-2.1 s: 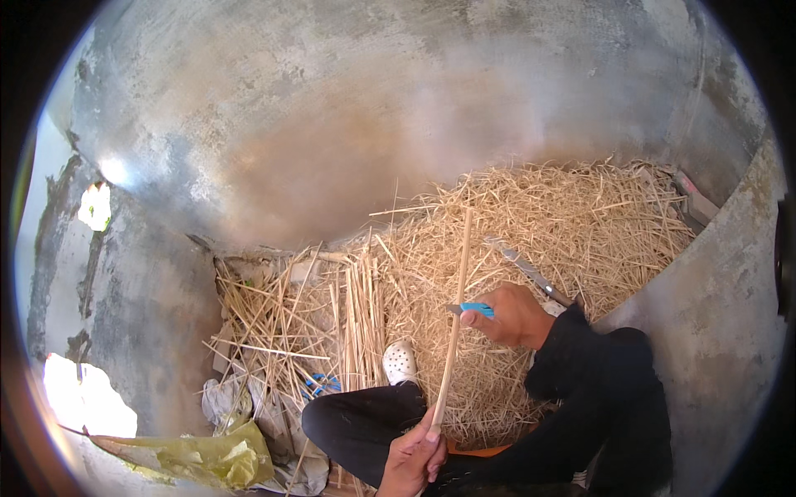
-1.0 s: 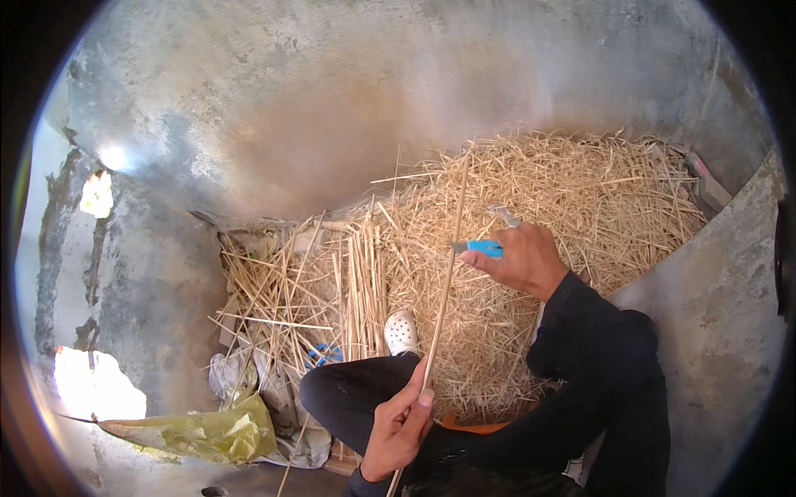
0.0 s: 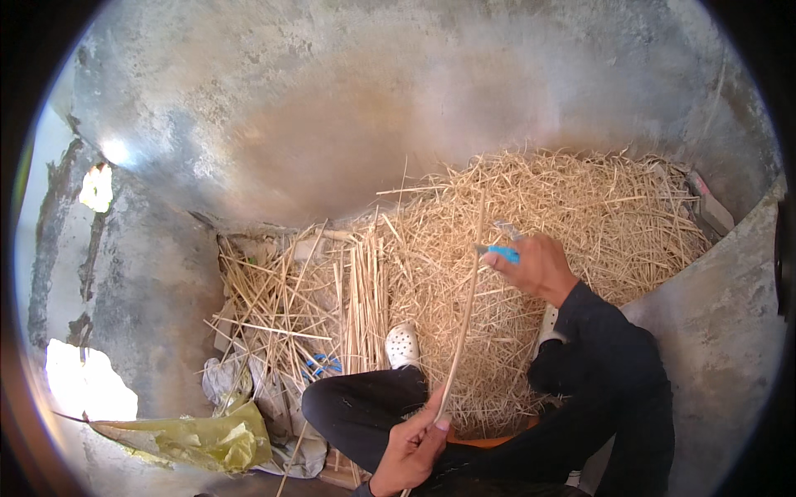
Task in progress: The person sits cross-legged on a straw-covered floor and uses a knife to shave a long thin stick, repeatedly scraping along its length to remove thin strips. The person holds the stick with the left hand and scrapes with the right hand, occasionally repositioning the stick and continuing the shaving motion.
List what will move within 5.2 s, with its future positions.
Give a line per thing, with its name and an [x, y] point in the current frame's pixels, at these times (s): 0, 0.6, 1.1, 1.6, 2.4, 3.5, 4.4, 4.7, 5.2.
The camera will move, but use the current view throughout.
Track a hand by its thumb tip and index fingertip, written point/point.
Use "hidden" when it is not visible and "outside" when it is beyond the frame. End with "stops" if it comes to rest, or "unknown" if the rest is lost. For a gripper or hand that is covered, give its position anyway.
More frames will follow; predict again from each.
long thin bamboo strip: [456, 360] [470, 364] [444, 358] [461, 376] [290, 230] [504, 373] [425, 416] [419, 427] [431, 444]
blue utility knife: [505, 253] [511, 237] [473, 320] [523, 221] [484, 375] [594, 308] [477, 385] [449, 431] [472, 384]
left hand: [449, 420]/[442, 387] [454, 431]/[448, 398] [435, 423]/[442, 394] [453, 448]/[459, 417] [255, 173]/[283, 143] [385, 475]/[358, 441] [421, 471]/[424, 436] [417, 476]/[415, 446] [429, 481]/[424, 455]
right hand: [477, 282]/[500, 286] [463, 336]/[498, 322] [463, 325]/[496, 313] [501, 221]/[540, 240] [479, 387]/[492, 391] [583, 265]/[570, 306] [442, 418]/[491, 388] [431, 443]/[479, 410] [449, 410]/[498, 375]

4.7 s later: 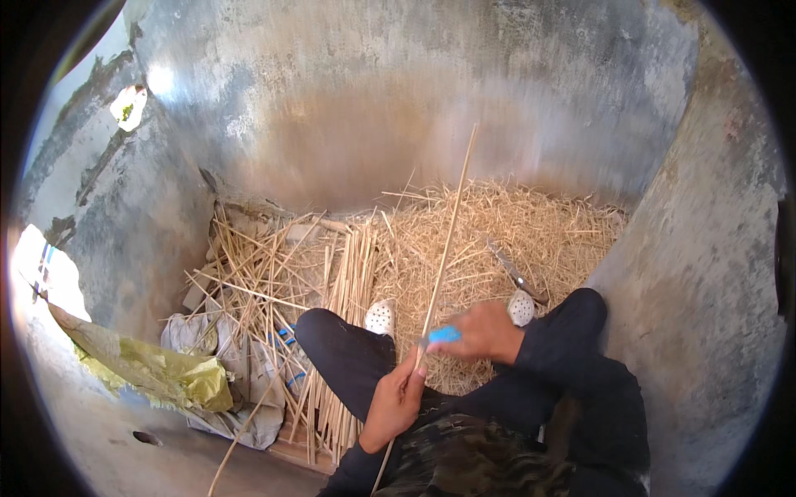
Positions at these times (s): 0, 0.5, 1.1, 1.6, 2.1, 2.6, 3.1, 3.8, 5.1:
long thin bamboo strip: [430, 313] [434, 340] [442, 335] [485, 325] [453, 291] [424, 293] [430, 309] [427, 299] [445, 290]
blue utility knife: [446, 335] [466, 300] [483, 265] [489, 237] [496, 206] [446, 323] [455, 284] [454, 259] [462, 261]
left hand: [424, 365]/[421, 339] [428, 381]/[425, 355] [428, 388]/[425, 368] [439, 411]/[443, 388] [425, 367]/[438, 352] [415, 365]/[421, 349] [417, 387]/[420, 370] [420, 375]/[415, 358] [426, 395]/[424, 374]
right hand: [434, 339]/[469, 323] [449, 314]/[482, 302] [463, 273]/[489, 277] [549, 178]/[562, 203] [479, 196]/[481, 211] [431, 336]/[459, 322] [442, 300]/[476, 282] [438, 265]/[468, 265] [462, 263]/[482, 289]

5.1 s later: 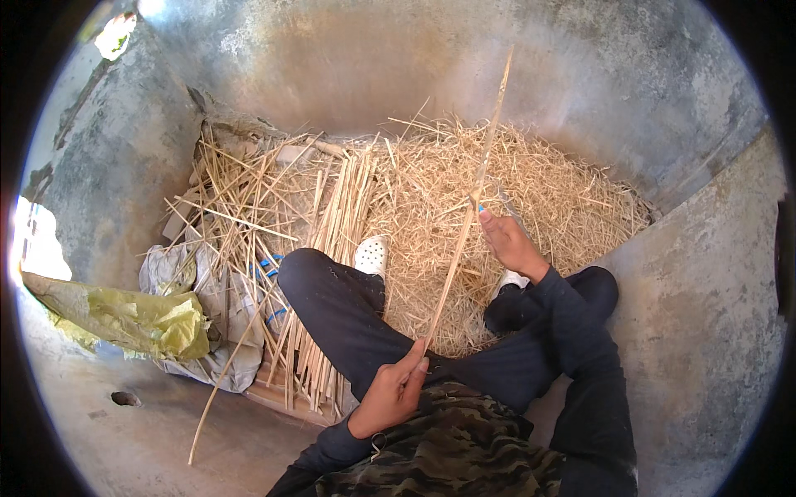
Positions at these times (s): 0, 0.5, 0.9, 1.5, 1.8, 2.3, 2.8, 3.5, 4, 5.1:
long thin bamboo strip: [461, 244] [457, 247] [461, 236] [473, 223] [473, 230] [479, 240] [474, 243] [479, 238] [477, 252] [493, 257]
blue utility knife: [483, 211] [495, 227] [493, 211] [476, 260] [478, 258] [509, 194] [506, 228] [484, 274] [504, 218] [522, 231]
left hand: [426, 365]/[424, 339] [413, 346]/[420, 326] [421, 337]/[419, 316] [431, 311]/[447, 300] [426, 335]/[443, 321] [452, 327]/[462, 311] [436, 326]/[449, 316] [431, 330]/[451, 322] [443, 342]/[457, 332] [439, 352]/[463, 350]
right hand: [484, 215]/[500, 247] [498, 199]/[507, 244] [481, 213]/[504, 216] [458, 264]/[493, 265] [460, 271]/[496, 262] [490, 202]/[519, 199] [506, 202]/[517, 241] [466, 284]/[495, 278] [493, 218]/[518, 233] [505, 236]/[531, 240]

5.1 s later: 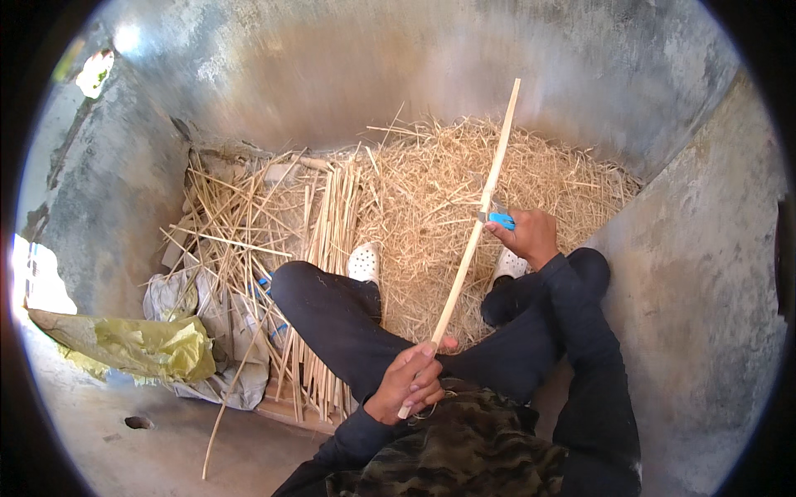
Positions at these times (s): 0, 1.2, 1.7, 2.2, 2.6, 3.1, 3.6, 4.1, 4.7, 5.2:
long thin bamboo strip: [471, 248] [466, 241] [461, 239] [464, 237] [448, 227] [444, 239] [436, 229] [440, 232] [443, 233] [441, 245]
blue utility knife: [502, 220] [470, 291] [491, 220] [498, 234] [475, 298] [463, 269] [457, 231] [462, 249] [468, 272] [465, 263]
left hand: [428, 347]/[452, 343] [428, 346]/[427, 363] [443, 348]/[440, 361] [424, 348]/[420, 360] [423, 341]/[423, 347] [430, 346]/[429, 356] [435, 339]/[431, 351] [423, 335]/[423, 344] [421, 340]/[428, 343] [427, 351]/[425, 352]
right hand: [485, 227]/[514, 228] [454, 292]/[486, 281] [471, 229]/[503, 223] [497, 208]/[511, 252] [461, 304]/[479, 305] [442, 281]/[475, 271] [439, 237]/[470, 231] [459, 198]/[475, 226] [466, 273]/[477, 294] [445, 270]/[477, 270]

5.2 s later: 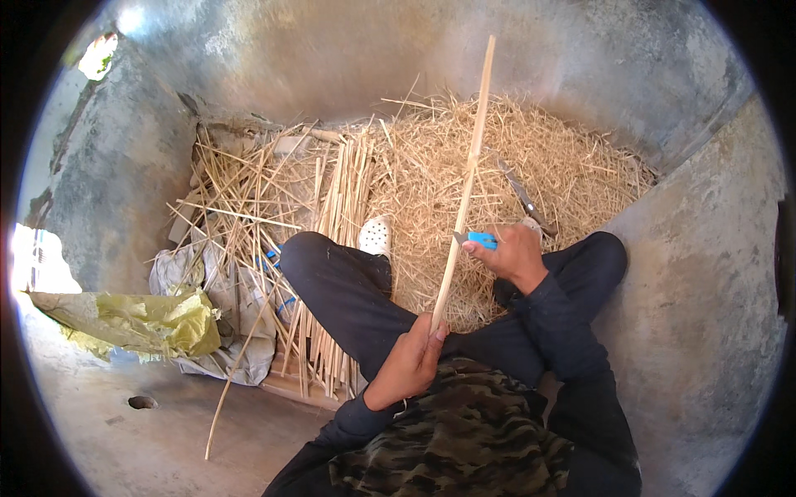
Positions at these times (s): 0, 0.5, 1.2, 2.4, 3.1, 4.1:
long thin bamboo strip: [461, 220] [469, 224] [468, 216] [478, 212] [475, 204] [481, 188]
blue utility knife: [484, 241] [496, 198] [487, 211] [502, 205] [482, 265] [480, 262]
left hand: [442, 331]/[440, 331] [458, 328]/[460, 325] [449, 326]/[456, 304] [450, 327]/[463, 324] [449, 305]/[459, 286] [447, 327]/[444, 289]
right hand: [463, 247]/[495, 248] [481, 190]/[499, 215] [466, 218]/[491, 223] [486, 205]/[512, 214] [465, 271]/[490, 275] [467, 258]/[489, 255]

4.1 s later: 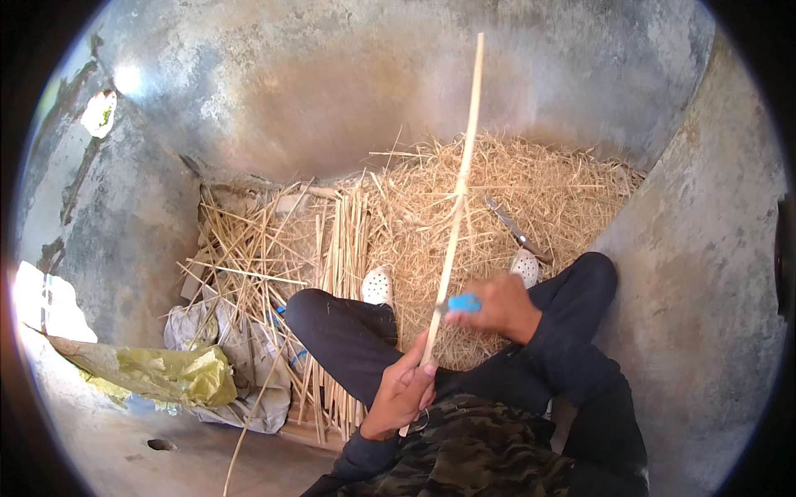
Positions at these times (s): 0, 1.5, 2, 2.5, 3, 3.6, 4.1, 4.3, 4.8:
long thin bamboo strip: [454, 236] [456, 245] [444, 259] [445, 252] [449, 251] [444, 249] [448, 249] [560, 274] [447, 244]
blue utility knife: [465, 303] [468, 285] [468, 258] [468, 298] [472, 267] [464, 272] [471, 248] [469, 262] [462, 303]
left hand: [434, 367]/[432, 333] [432, 357]/[429, 326] [434, 363]/[429, 332] [436, 359]/[429, 329] [429, 353]/[425, 326] [434, 355]/[431, 327] [442, 367]/[438, 336] [466, 385]/[472, 353] [431, 343]/[430, 315]
right hand: [451, 302]/[474, 296] [447, 297]/[475, 296] [450, 265]/[478, 274] [453, 299]/[479, 307] [448, 288]/[473, 290] [444, 283]/[466, 282] [453, 251]/[478, 268] [455, 256]/[474, 279] [447, 317]/[481, 303]

